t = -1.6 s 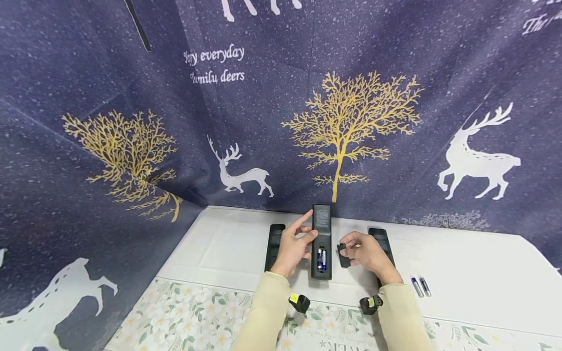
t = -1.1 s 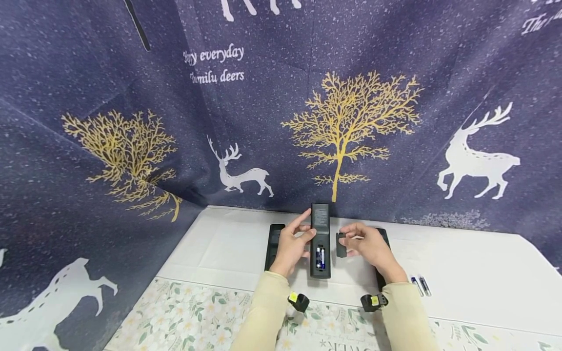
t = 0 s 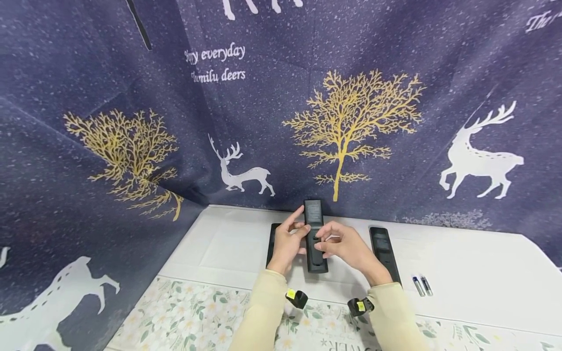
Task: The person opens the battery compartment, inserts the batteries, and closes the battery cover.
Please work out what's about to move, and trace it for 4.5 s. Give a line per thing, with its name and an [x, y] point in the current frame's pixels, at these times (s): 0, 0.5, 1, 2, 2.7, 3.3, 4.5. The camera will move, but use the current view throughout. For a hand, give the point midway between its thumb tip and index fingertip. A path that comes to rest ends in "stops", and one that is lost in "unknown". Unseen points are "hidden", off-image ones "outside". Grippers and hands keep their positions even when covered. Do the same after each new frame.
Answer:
black remote control with squared ends: [315, 236] [315, 236] [316, 237] [318, 237] [318, 237] [320, 238] [323, 251]
black battery cover: [318, 252] [318, 254] [318, 253] [319, 254] [319, 254] [321, 256] [324, 269]
left hand: [305, 216] [305, 216] [306, 217] [309, 217] [309, 217] [311, 218] [317, 235]
right hand: [316, 243] [318, 245] [321, 237] [323, 225] [323, 225] [326, 224] [329, 239]

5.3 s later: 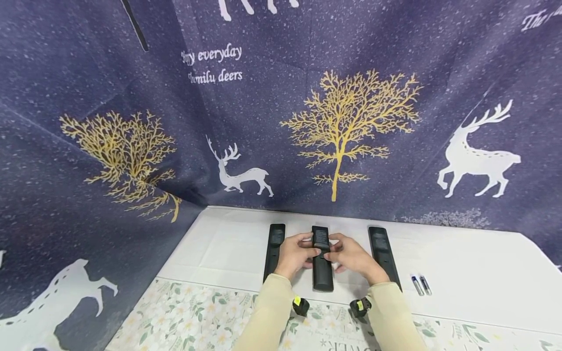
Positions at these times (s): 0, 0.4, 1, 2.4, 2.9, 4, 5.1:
left hand: [316, 244] [315, 245] [316, 229] [368, 239] [379, 246] [378, 249] [375, 239]
right hand: [326, 247] [325, 250] [332, 242] [387, 244] [391, 249] [389, 253] [381, 253]

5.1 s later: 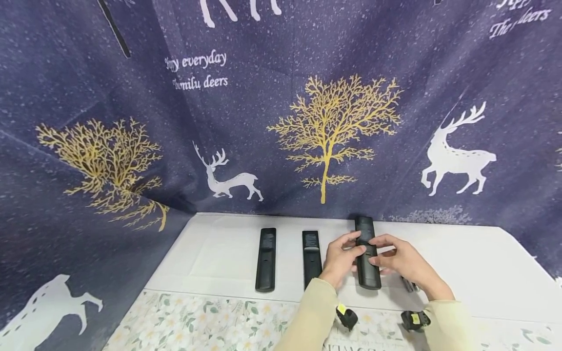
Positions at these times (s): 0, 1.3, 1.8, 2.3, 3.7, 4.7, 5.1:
black remote control with rounded ends: [367, 253] [362, 249] [359, 246] stops
black battery cover: [369, 268] [364, 265] [362, 263] [363, 261] [380, 270] stops
left hand: [363, 239] [356, 234] [354, 233] stops
right hand: [370, 252] [364, 262] [363, 256] [365, 254] [381, 266] [403, 270] [403, 277]

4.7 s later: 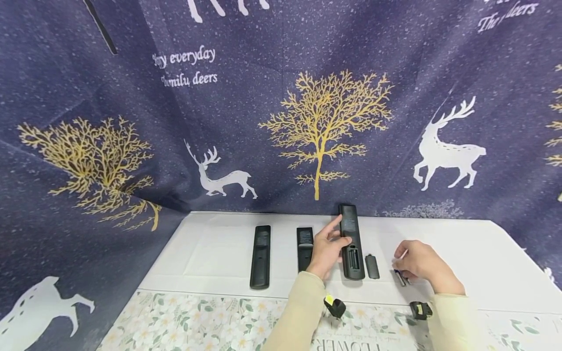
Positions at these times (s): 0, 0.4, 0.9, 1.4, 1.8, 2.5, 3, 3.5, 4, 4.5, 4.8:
blue and silver battery: [400, 278] [399, 279] [392, 268] [373, 248] [359, 249] [351, 256] stops
right hand: [396, 265] [396, 272] [391, 265] [373, 244] [363, 244] [352, 247] [357, 227] [355, 230] stops

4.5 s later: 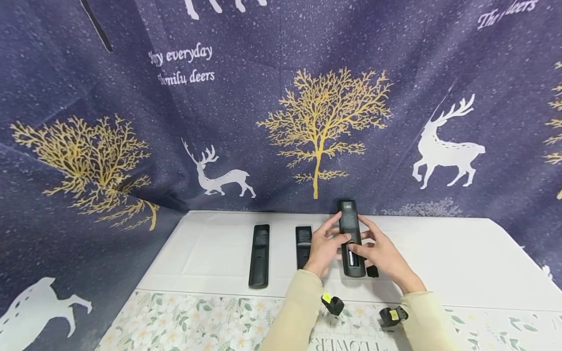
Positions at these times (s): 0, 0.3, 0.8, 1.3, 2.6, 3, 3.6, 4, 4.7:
blue and silver battery: [405, 276] [405, 276] [405, 276] [405, 276] [400, 270] [392, 266] [364, 253] [354, 251] [352, 253]
right hand: [354, 231] [354, 230] [360, 230] [375, 233] [404, 279] [395, 271] [367, 256] [357, 254] [353, 262]

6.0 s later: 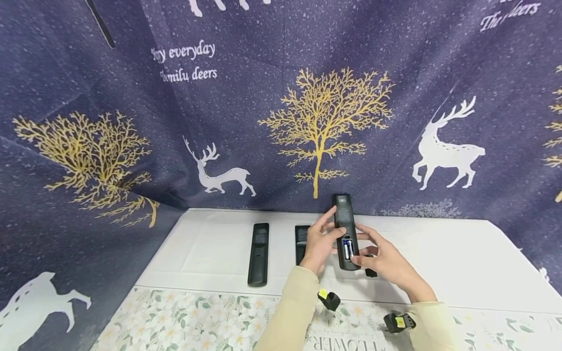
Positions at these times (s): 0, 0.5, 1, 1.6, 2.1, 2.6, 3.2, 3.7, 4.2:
black battery cover: [371, 272] [371, 272] [371, 272] [371, 272] [370, 264] [370, 264] [369, 258] [359, 248] [352, 252]
right hand: [353, 241] [355, 239] [354, 239] [368, 250] [368, 262] [371, 262] [373, 254] [365, 241] [354, 246]

